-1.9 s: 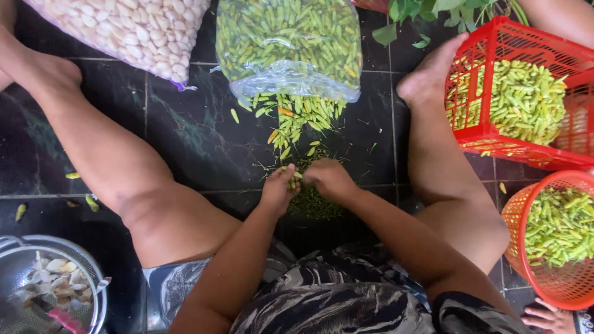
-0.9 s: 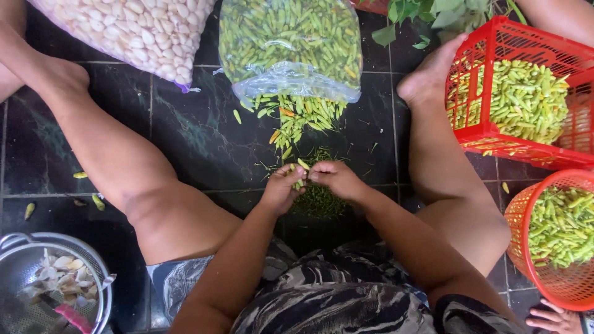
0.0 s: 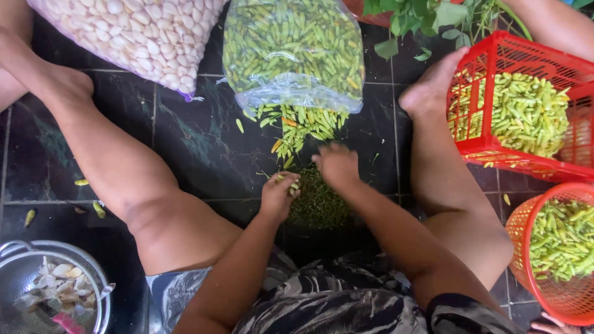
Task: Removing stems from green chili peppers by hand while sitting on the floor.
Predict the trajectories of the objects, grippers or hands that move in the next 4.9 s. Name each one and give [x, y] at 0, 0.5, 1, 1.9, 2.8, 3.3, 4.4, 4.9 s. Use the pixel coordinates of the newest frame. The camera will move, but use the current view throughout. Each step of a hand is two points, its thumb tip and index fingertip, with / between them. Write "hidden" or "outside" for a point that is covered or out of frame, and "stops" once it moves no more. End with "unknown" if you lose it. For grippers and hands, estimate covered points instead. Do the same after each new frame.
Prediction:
handful of green chilies: [293, 187] [296, 185] [296, 181] [296, 185] [296, 192] [296, 189] [304, 189] [276, 185]
left hand: [296, 176]/[294, 175] [302, 174]/[299, 172] [292, 168]/[291, 173] [299, 176]/[297, 172] [300, 177]/[300, 181] [302, 174]/[298, 174] [307, 196]/[307, 190] [284, 179]/[278, 175]
right hand: [314, 157]/[323, 154] [308, 174]/[307, 173] [306, 168]/[310, 162] [331, 141]/[334, 140] [319, 169]/[320, 168] [314, 169]/[318, 171] [308, 174]/[309, 175] [289, 162]/[290, 160]

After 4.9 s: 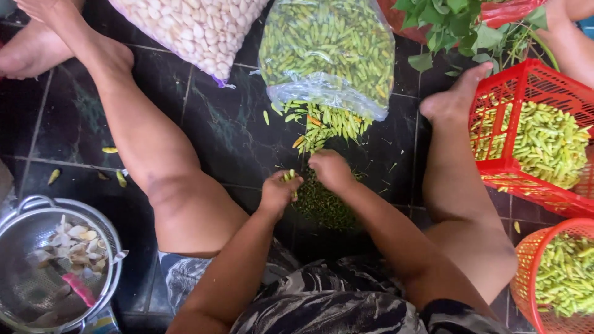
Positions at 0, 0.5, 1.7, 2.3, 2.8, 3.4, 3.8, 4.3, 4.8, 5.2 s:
handful of green chilies: [292, 186] [314, 186] outside hidden hidden hidden hidden hidden hidden hidden
handful of green chilies: hidden hidden hidden hidden hidden hidden hidden [307, 188] [288, 174] [301, 186]
left hand: [302, 180]/[296, 176] [322, 195]/[319, 187] [400, 181]/[403, 161] [280, 171]/[275, 163] [297, 158]/[286, 147] [299, 162]/[293, 156] [310, 184]/[307, 178] [307, 194]/[310, 186] [299, 175]/[295, 170] [305, 188]/[301, 187]
right hand: [310, 164]/[310, 163] [334, 181]/[334, 182] outside [511, 215]/[522, 212] [495, 208]/[483, 201] [365, 150]/[365, 139] [311, 173]/[312, 175] [315, 179]/[316, 184] [313, 151]/[316, 155] [313, 172]/[315, 173]

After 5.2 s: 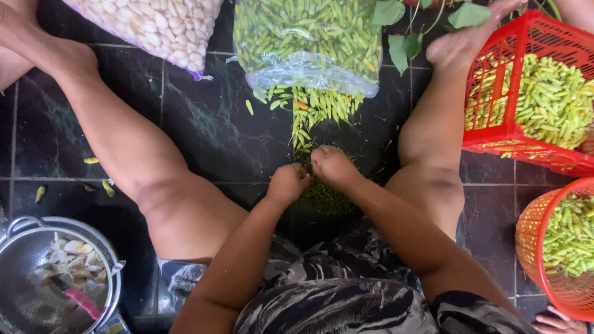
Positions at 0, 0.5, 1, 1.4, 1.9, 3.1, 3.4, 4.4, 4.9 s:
handful of green chilies: [303, 176] [292, 170] [291, 172] [296, 170] [298, 170] [285, 166] [298, 173] [305, 171] [305, 168]
left hand: [306, 177]/[302, 176] [302, 166]/[298, 165] [295, 164]/[298, 162] [300, 159]/[299, 161] [300, 163]/[299, 160] [298, 163]/[294, 161] [309, 172]/[306, 174] [314, 172]/[311, 170] [311, 171]/[312, 165]
right hand: [313, 161]/[315, 162] [311, 152]/[309, 152] [314, 154]/[316, 150] [305, 164]/[307, 162] [323, 157]/[319, 155] [304, 152]/[306, 151] [311, 163]/[314, 163] [317, 164]/[316, 165] [321, 157]/[325, 161]

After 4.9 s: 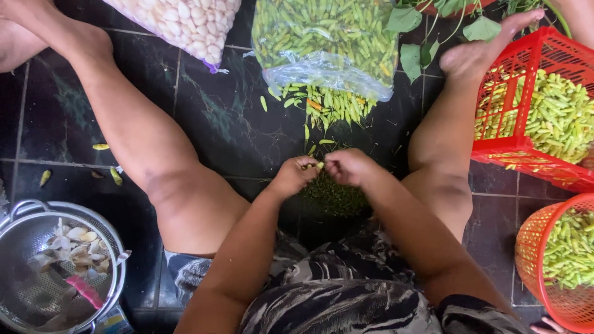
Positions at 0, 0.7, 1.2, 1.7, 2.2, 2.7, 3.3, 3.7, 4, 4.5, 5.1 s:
handful of green chilies: [310, 167] [293, 161] [293, 159] [277, 155] [283, 160] [292, 163] [286, 164] [291, 168] [301, 158] [299, 171] [295, 167]
left hand: [316, 171]/[317, 165] [285, 142]/[295, 145] [305, 155]/[299, 151] [277, 143]/[278, 140] [295, 161]/[291, 157] [301, 164]/[302, 158] [293, 149]/[289, 148] [299, 148]/[297, 150] [313, 159]/[310, 156] [306, 158]/[305, 155] [299, 153]/[298, 153]
right hand: [327, 157]/[330, 162] [310, 149]/[311, 147] [310, 144]/[310, 146] [299, 160]/[303, 161] [304, 161]/[305, 155] [311, 155]/[309, 155] [309, 143]/[302, 139] [315, 144]/[315, 141] [312, 144]/[314, 148] [323, 160]/[329, 158] [327, 151]/[331, 149]

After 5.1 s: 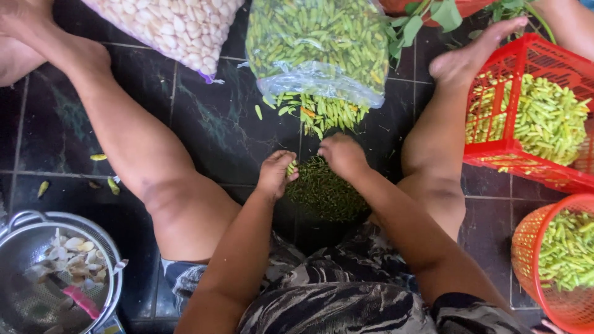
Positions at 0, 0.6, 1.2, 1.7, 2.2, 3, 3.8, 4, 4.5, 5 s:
handful of green chilies: [291, 168] [291, 168] [286, 165] [293, 166] [287, 163] [293, 172] [288, 169] [287, 166] [286, 172] [276, 160]
orange chili pepper: [308, 112] [308, 112] [302, 128] [285, 155] hidden hidden hidden hidden hidden hidden
left hand: [294, 154]/[294, 154] [294, 149]/[294, 155] [289, 148]/[286, 148] [293, 150]/[292, 152] [293, 153]/[289, 150] [297, 159]/[297, 154] [293, 158]/[290, 151] [291, 155]/[288, 150] [291, 154]/[290, 157] [286, 156]/[282, 153]
right hand: [323, 152]/[327, 150] [306, 169]/[310, 172] [306, 132]/[313, 132] [304, 159]/[304, 160] [308, 135]/[311, 137] [314, 145]/[318, 142] [306, 138]/[312, 135] [308, 142]/[308, 140] [299, 158]/[299, 162] [294, 138]/[297, 139]

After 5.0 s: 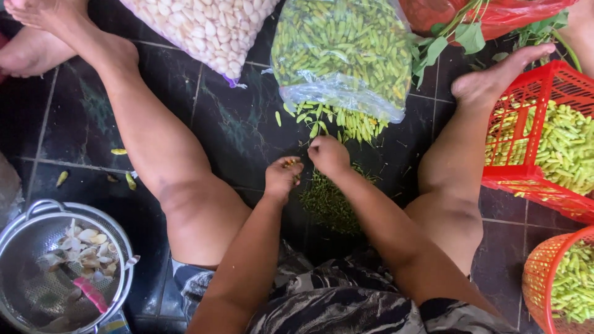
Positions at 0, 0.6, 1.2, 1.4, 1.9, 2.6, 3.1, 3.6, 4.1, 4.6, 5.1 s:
handful of green chilies: [291, 168] [295, 167] [294, 173] [297, 176] [307, 186] [308, 187] [312, 189] [305, 173] [549, 138] hidden hidden
left hand: [303, 164]/[298, 161] [302, 161]/[298, 156] [298, 160]/[297, 159] [301, 164]/[299, 161] [313, 179]/[311, 173] [315, 178]/[311, 178] [315, 183]/[314, 184] [311, 166]/[308, 163] [561, 122]/[570, 92] [508, 99]/[505, 93] [337, 186]/[332, 171]
right hand: [311, 148]/[314, 149] [324, 162]/[324, 159] [315, 162]/[312, 159] [314, 144]/[306, 136] [316, 167]/[315, 167] [313, 167]/[315, 170] [305, 155]/[308, 154] [323, 146]/[324, 149] [365, 155]/[366, 153] [360, 154]/[359, 155] [340, 164]/[340, 164]

